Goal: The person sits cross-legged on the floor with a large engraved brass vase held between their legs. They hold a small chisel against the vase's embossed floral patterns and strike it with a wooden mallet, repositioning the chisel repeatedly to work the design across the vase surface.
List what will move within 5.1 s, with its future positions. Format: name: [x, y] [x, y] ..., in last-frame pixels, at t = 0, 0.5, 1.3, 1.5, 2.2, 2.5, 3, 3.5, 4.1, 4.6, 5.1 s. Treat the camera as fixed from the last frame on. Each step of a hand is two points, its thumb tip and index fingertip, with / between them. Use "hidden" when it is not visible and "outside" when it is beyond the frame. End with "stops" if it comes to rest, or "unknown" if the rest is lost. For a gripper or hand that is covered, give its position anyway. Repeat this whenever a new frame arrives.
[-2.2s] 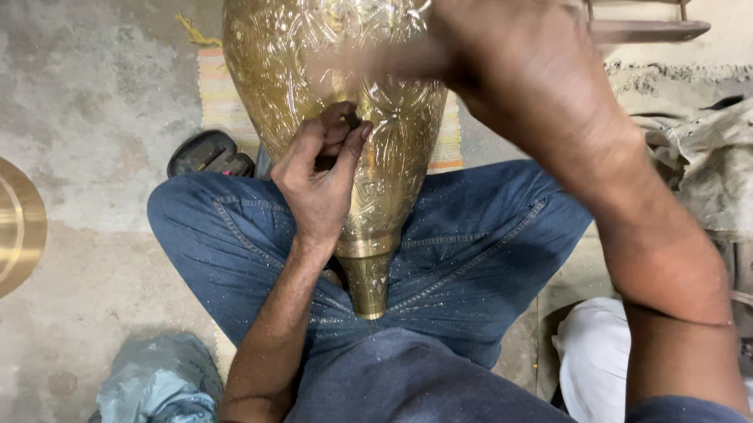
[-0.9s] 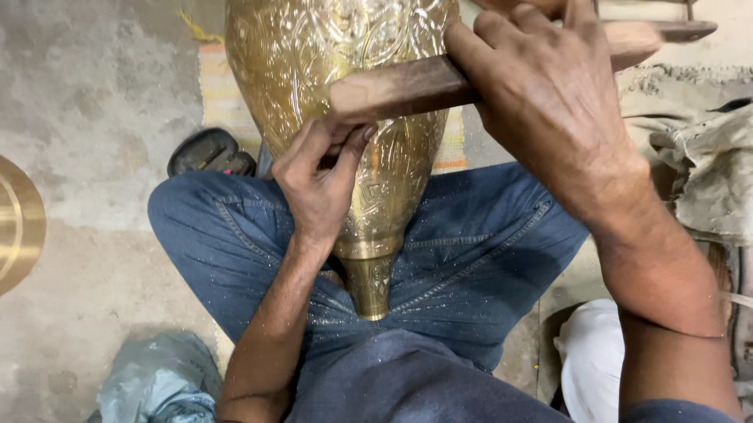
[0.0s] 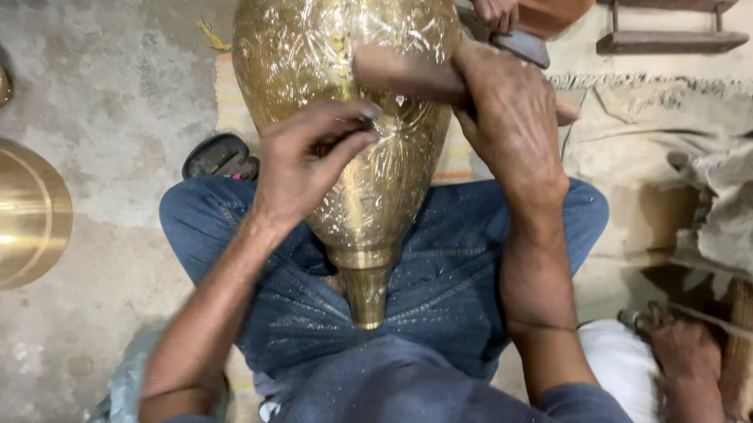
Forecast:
small metal chisel: [365, 122] [370, 132] [369, 136] [379, 129] [381, 130] [378, 125] [376, 124] [378, 123] [376, 124] [360, 135] [366, 132]
wooden mallet: [459, 87] [460, 95] [454, 122] [521, 81] [538, 86] [556, 83] [527, 90] [525, 79] [466, 123] [462, 114] [498, 66]
left hand: [362, 138]/[360, 112] [367, 155]/[371, 127] [370, 152]/[375, 122] [371, 152]/[377, 119] [371, 152]/[378, 119] [372, 146]/[379, 112] [367, 146]/[369, 112] [373, 144]/[376, 109] [374, 144]/[376, 112] [366, 151]/[360, 129] [365, 152]/[359, 125]
right hand: [457, 102]/[460, 62] [468, 94]/[475, 75] [470, 117]/[473, 111] [469, 109]/[480, 103] [466, 112]/[480, 109] [475, 100]/[494, 107] [485, 121]/[485, 106] [477, 115]/[500, 90] [481, 123]/[484, 115] [465, 125]/[473, 99] [465, 96]/[468, 87]

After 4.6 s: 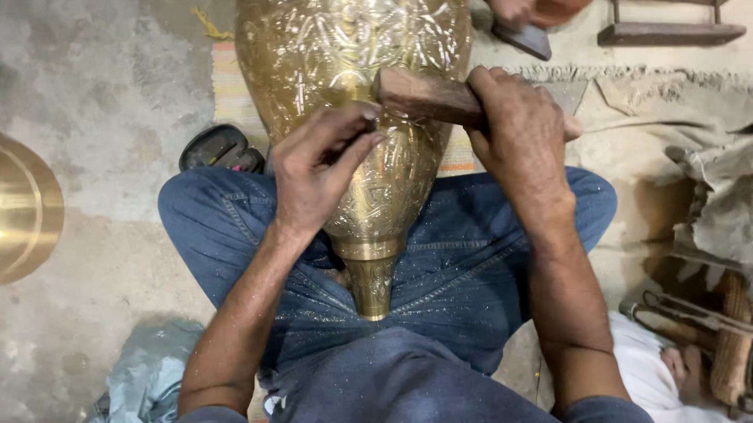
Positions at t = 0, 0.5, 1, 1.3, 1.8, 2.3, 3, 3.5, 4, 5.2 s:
small metal chisel: [367, 123] [372, 121] [374, 118] [370, 128] [373, 127] [373, 132] [373, 133] [379, 128] [382, 128] [373, 134]
wooden mallet: [468, 103] [511, 51] [508, 54] [471, 98] [470, 97] [469, 104] [463, 107] [467, 98] [488, 77] [470, 121]
right hand: [471, 115]/[479, 88] [475, 83]/[479, 73] [483, 88]/[483, 62] [471, 81]/[488, 67] [477, 90]/[477, 75] [476, 97]/[479, 69] [477, 112]/[488, 75] [465, 106]/[487, 98] [464, 115]/[482, 104] [495, 124]/[495, 101]

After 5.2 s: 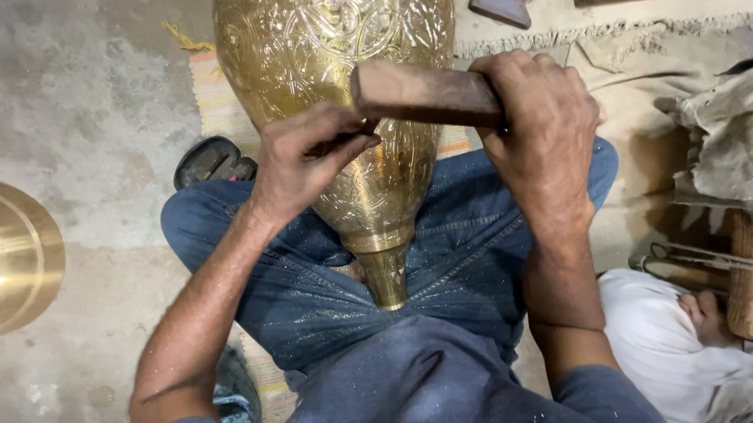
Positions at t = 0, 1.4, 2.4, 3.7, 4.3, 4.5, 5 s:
small metal chisel: [368, 126] [361, 124] [371, 119] [359, 112] [358, 121] [362, 110] [360, 111]
wooden mallet: [465, 99] [462, 107] [467, 103] [459, 70] [461, 81] [495, 37] [478, 38]
left hand: [366, 142]/[364, 117] [370, 136]/[371, 105] [370, 133]/[368, 100] [367, 131]/[357, 104] [364, 129]/[356, 115] [364, 131]/[355, 107] [362, 132]/[352, 106]
right hand: [489, 99]/[488, 75] [476, 111]/[482, 93] [486, 115]/[491, 90] [463, 68]/[472, 28] [472, 70]/[470, 46] [465, 69]/[472, 27] [464, 78]/[464, 52]

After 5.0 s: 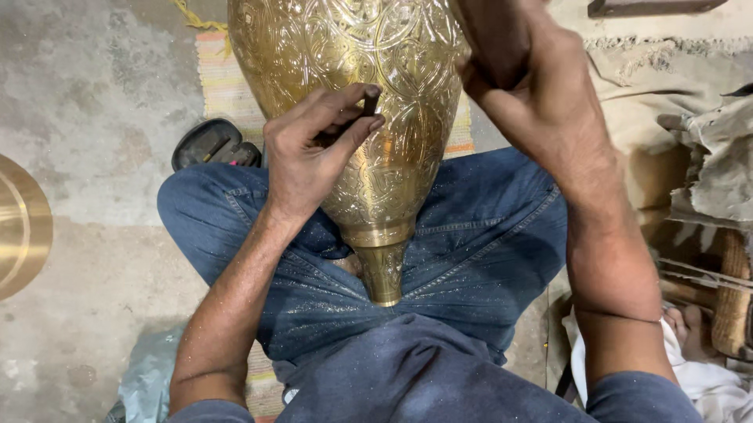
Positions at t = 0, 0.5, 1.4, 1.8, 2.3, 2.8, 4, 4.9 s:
small metal chisel: [369, 103] [369, 103] [358, 103] [368, 103] [363, 119] [338, 140] stops
wooden mallet: [497, 38] [470, 52] [459, 45] [463, 48] [469, 79] [456, 65] [445, 63] [462, 66]
left hand: [370, 125]/[362, 98] [370, 123]/[365, 100] [366, 121]/[360, 99] [374, 124]/[367, 90] [371, 129]/[363, 102] [357, 142]/[339, 120] [362, 133]/[347, 117] [364, 133]/[349, 116]
right hand: [478, 78]/[481, 50] [476, 82]/[483, 54] [485, 67]/[496, 34] [467, 67]/[485, 48] [479, 79]/[483, 40] [479, 67]/[485, 48] [461, 47]/[456, 18] [462, 61]/[470, 41]

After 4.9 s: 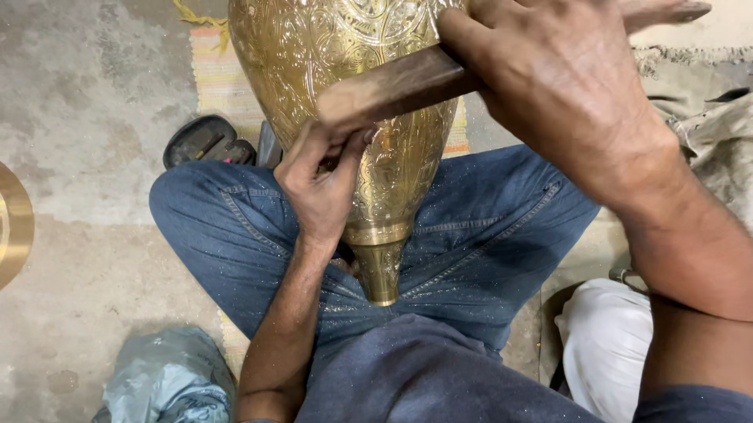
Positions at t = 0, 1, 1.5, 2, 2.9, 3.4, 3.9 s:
small metal chisel: [341, 137] [362, 115] [370, 114] [372, 114] [379, 114] [380, 117] [388, 113]
wooden mallet: [465, 65] [467, 89] [471, 88] [488, 84] [488, 93] [466, 114] [485, 108]
left hand: [363, 131]/[349, 113] [362, 125]/[358, 103] [370, 136]/[366, 105] [369, 133]/[367, 102] [377, 136]/[379, 98] [378, 136]/[382, 97] [382, 138]/[388, 97]
right hand: [465, 60]/[473, 39] [483, 94]/[489, 81] [486, 95]/[497, 77] [481, 102]/[495, 75] [489, 119]/[500, 99] [492, 126]/[503, 98] [480, 125]/[506, 115]

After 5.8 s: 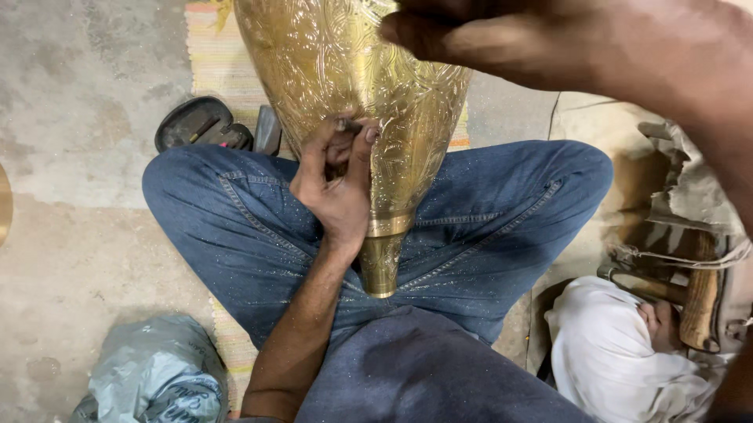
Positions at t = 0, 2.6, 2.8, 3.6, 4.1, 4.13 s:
small metal chisel: [349, 126] [356, 130] [356, 130] [137, 17] hidden hidden
wooden mallet: [435, 14] [425, 48] [435, 50] [527, 35] [503, 33] [502, 37]
left hand: [366, 132]/[346, 120] [364, 140]/[351, 125] [362, 142]/[346, 122] [161, 20]/outside [220, 29]/[232, 19] [221, 26]/[233, 19]
right hand: [419, 56]/[413, 35] [479, 59]/[489, 39] [480, 54]/[474, 17] [497, 6]/outside [491, 14]/[472, 2] [490, 11]/[472, 2]

